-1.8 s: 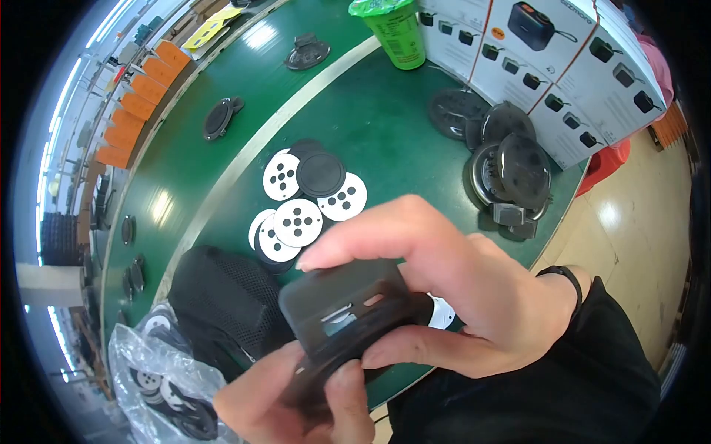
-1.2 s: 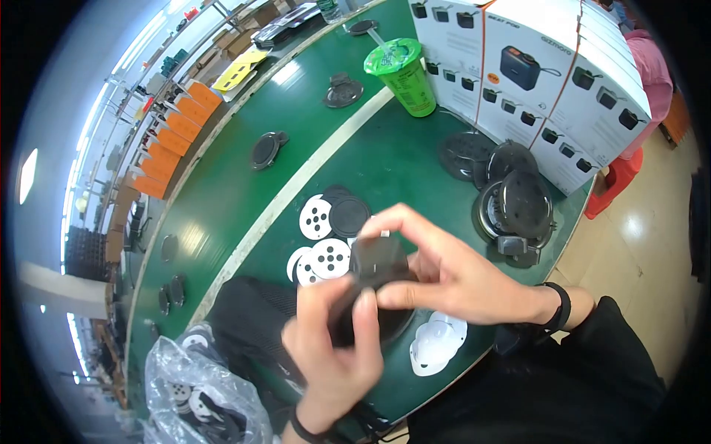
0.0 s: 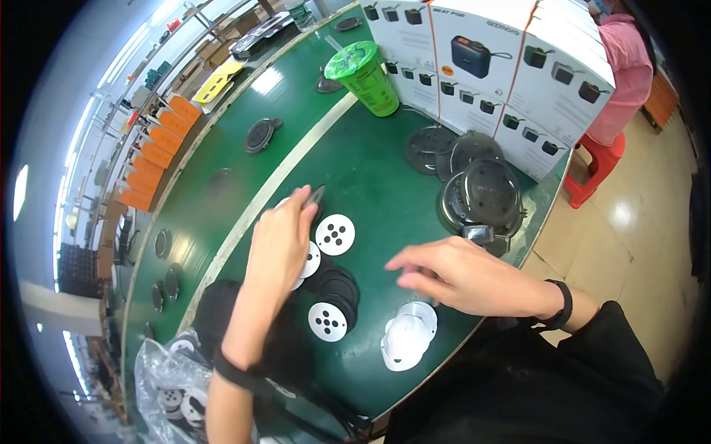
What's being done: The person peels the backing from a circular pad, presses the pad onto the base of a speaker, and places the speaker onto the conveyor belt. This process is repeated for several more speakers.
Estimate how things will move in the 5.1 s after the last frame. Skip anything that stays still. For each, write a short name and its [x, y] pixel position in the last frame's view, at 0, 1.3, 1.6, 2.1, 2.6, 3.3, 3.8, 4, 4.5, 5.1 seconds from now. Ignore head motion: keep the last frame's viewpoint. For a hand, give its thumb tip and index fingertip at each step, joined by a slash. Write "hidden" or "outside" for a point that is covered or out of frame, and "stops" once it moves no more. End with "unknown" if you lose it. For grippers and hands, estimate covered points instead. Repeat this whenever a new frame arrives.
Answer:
black circular adhesive pad: [313, 199] [369, 318] [374, 320] [373, 316] [372, 310] [360, 313] [344, 320] [369, 316] [380, 250] [350, 238]
white round backing paper: hidden [366, 322] [371, 323] [372, 318] [394, 316] [403, 335] stops
left hand: [310, 209]/[305, 190] [364, 347]/[330, 296] [369, 348]/[336, 298] [367, 352]/[346, 295] [334, 311]/[355, 305] [328, 300]/[354, 288] [302, 311]/[334, 288] [343, 308]/[365, 283] [312, 344]/[300, 306] [264, 266]/[252, 262]
right hand: [409, 282]/[411, 272] [378, 347]/[381, 348] [385, 362]/[392, 353] [379, 360]/[399, 343] [418, 327]/[423, 324] [416, 334]/[395, 340] [397, 324]/[384, 332] [391, 323]/[373, 327] [380, 252]/[382, 244] [343, 240]/[354, 229]

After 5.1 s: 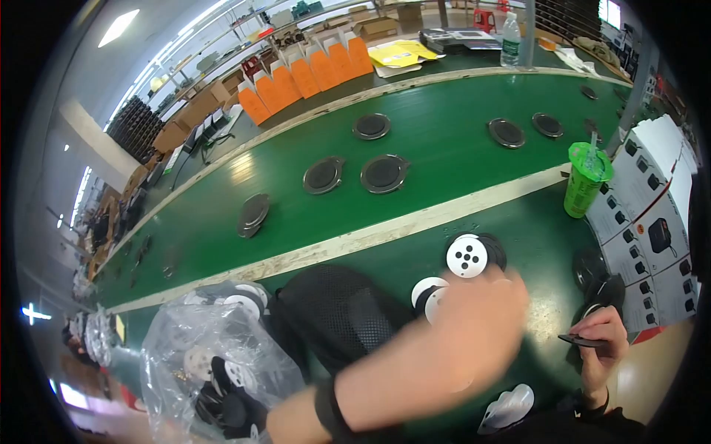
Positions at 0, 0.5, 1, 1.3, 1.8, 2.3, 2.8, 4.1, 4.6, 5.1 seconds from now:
round smoky plastic speaker base: [254, 214] [323, 156] [384, 113] [502, 375] [526, 394] [524, 358] [521, 375] [540, 415] [532, 367] [533, 377]
black circular adhesive pad: [582, 340] [605, 338] [595, 366] [629, 414] outside outside [595, 408] hidden [573, 391] [561, 398]
left hand: [509, 328]/[486, 311] [279, 202]/[264, 183] [400, 120]/[414, 106] [530, 408]/[578, 393] [547, 405]/[549, 340] [560, 410]/[528, 347] [519, 407]/[534, 389] [506, 411]/[509, 394] [538, 406]/[540, 382] [540, 405]/[539, 401]
right hand: [577, 338]/[585, 333] [602, 334]/[606, 332] [592, 368]/[597, 360] [627, 421]/[626, 414] [592, 436]/[589, 439] [565, 438]/[569, 437] [597, 413]/[598, 401] [577, 413]/[588, 405] [574, 402]/[582, 389] [567, 404]/[578, 386]

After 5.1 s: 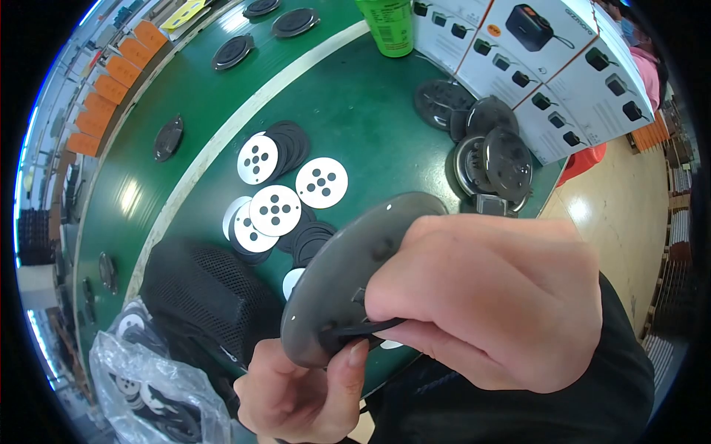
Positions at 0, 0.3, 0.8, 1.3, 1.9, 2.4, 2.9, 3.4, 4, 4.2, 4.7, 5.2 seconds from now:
round smoky plastic speaker base: [358, 280] [354, 276] [321, 269] [336, 279] [353, 271] [338, 273] [144, 128] outside stops
black circular adhesive pad: [368, 327] [363, 312] [356, 300] [360, 303] [396, 260] [368, 273] [147, 132] [170, 94] outside stops
black circular adhesive pad: [297, 285] [297, 285] [297, 285] [297, 285] [297, 285] [297, 285] [297, 285] [302, 292] [421, 403] [444, 370] [415, 352] [417, 379]
white round backing paper: [297, 285] [297, 285] [297, 285] [297, 285] [297, 285] [297, 285] [297, 285] [302, 291] [409, 375] [426, 352] [398, 342] [402, 345]
left hand: [357, 336]/[335, 333] [351, 332]/[330, 325] [304, 331]/[255, 298] [336, 339]/[243, 279] [337, 339]/[273, 282] [338, 323]/[280, 260] [136, 138]/[139, 138] [155, 124]/[144, 85] [363, 365]/[329, 274] [373, 373]/[332, 296] [363, 388]/[290, 319] [375, 372]/[339, 310]
right hand: [413, 327]/[387, 302] [385, 313]/[375, 279] [392, 311]/[399, 262] [412, 307]/[419, 270] [390, 230]/[440, 157] [388, 304]/[401, 238] [406, 244]/[408, 215] [338, 316]/[336, 303] [398, 367]/[408, 350] [403, 366]/[414, 357] [402, 400]/[426, 387] [400, 370]/[407, 370]

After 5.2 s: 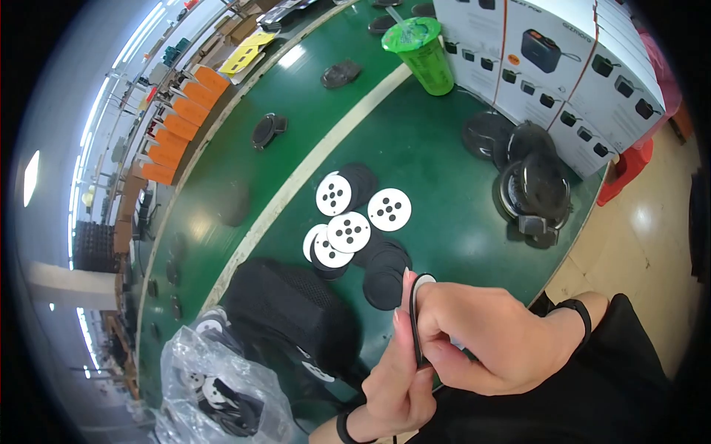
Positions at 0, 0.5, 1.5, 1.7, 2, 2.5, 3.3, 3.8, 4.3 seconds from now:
round smoky plastic speaker base: [231, 202] [231, 202] [231, 202] [231, 202] [231, 202] [231, 202] [231, 202] [231, 202] [303, 108]
black circular adhesive pad: [420, 320] [432, 333] [438, 333] [442, 330] [449, 332] [451, 325] [393, 298] [398, 263] [513, 252]
white round backing paper: [423, 314] [428, 330] [429, 329] [432, 328] [436, 329] [452, 323] [468, 317] [456, 317] [456, 317]
left hand: [419, 356]/[392, 300] [424, 363]/[392, 306] [431, 363]/[409, 303] [433, 364]/[411, 303] [432, 368]/[414, 309] [430, 367]/[412, 306] [337, 298]/[358, 302] [354, 274]/[371, 253] [314, 124]/[290, 105]
right hand: [430, 345]/[434, 342] [435, 380]/[447, 375] [443, 385]/[459, 368] [444, 366]/[455, 361] [455, 378]/[459, 380] [453, 374]/[469, 366] [500, 324]/[509, 318] [479, 309]/[473, 310] [528, 259]/[521, 258]

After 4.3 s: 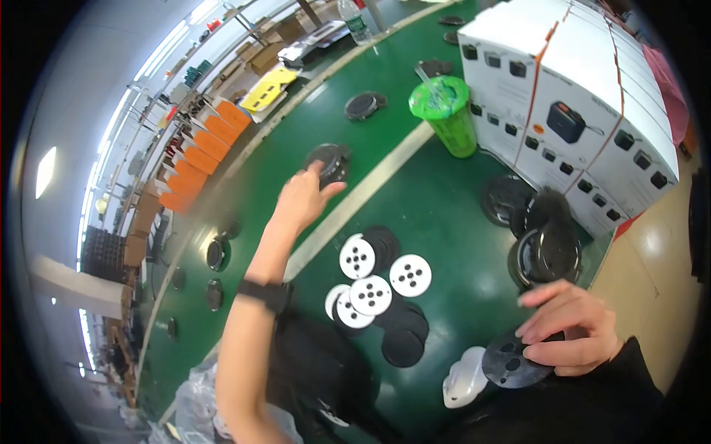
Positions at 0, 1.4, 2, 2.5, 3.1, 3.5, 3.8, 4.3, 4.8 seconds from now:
round smoky plastic speaker base: [328, 164] [442, 394] [427, 398] [441, 399] [449, 396] [430, 392] [428, 393] [426, 391] [437, 425]
black circular adhesive pad: [519, 359] [487, 417] [440, 431] [450, 427] [435, 419] [426, 413] [425, 410] [427, 402] [447, 425]
left hand: [341, 187]/[316, 163] [404, 410]/[353, 337] [396, 417]/[357, 404] outside/[381, 431] [422, 427]/[385, 425] [404, 420]/[368, 403] [418, 425]/[387, 400] [415, 424]/[384, 404] outside/[408, 433]
right hand: [533, 347]/[527, 352] [492, 410]/[487, 405] [464, 409]/[461, 419] [469, 410]/[473, 419] [467, 408]/[467, 411] [447, 404]/[451, 403] [440, 406]/[450, 400] [430, 404]/[447, 393] [483, 416]/[516, 393]

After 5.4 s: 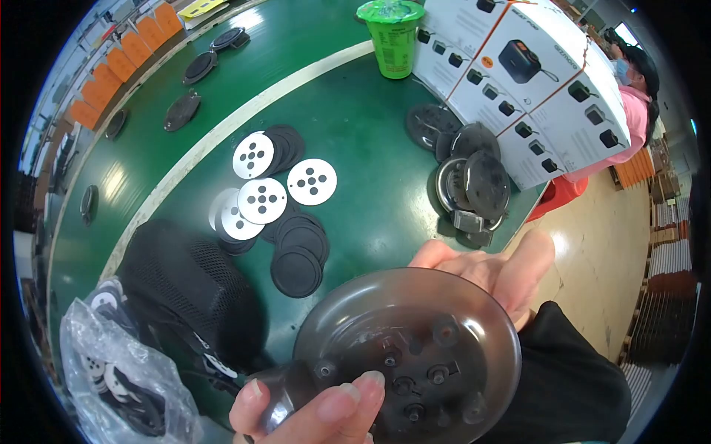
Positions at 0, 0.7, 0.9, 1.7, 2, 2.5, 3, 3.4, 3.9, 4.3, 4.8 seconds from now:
round smoky plastic speaker base: [407, 361] [306, 311] [299, 298] [353, 304] [365, 336] [343, 268] [149, 125] [153, 118] [187, 69] stops
black circular adhesive pad: [402, 383] [307, 330] [294, 328] [339, 325] [346, 359] [328, 293] hidden hidden hidden hidden hidden
circular pad with white backing: [312, 181] [312, 181] [312, 181] [312, 181] [312, 181] [312, 181] [312, 181] [318, 181] [426, 277] [395, 307] [385, 307]
left hand: outside/[353, 441] [289, 348]/[248, 295] [288, 345]/[259, 288] [314, 351]/[280, 299] [325, 379]/[279, 307] [306, 323]/[262, 260] [152, 108]/[155, 111] [209, 96]/[205, 55] [388, 320]/[351, 243] [354, 363]/[334, 310] [375, 383]/[348, 333]
right hand: [466, 358]/[493, 296] [398, 256]/[434, 185] [392, 283]/[418, 239] [351, 304]/[368, 264] [397, 391]/[381, 308] [375, 327]/[362, 229] [339, 191]/[338, 159] [326, 180]/[335, 154] [465, 312]/[498, 280] [427, 369]/[451, 348] [420, 372]/[445, 351]

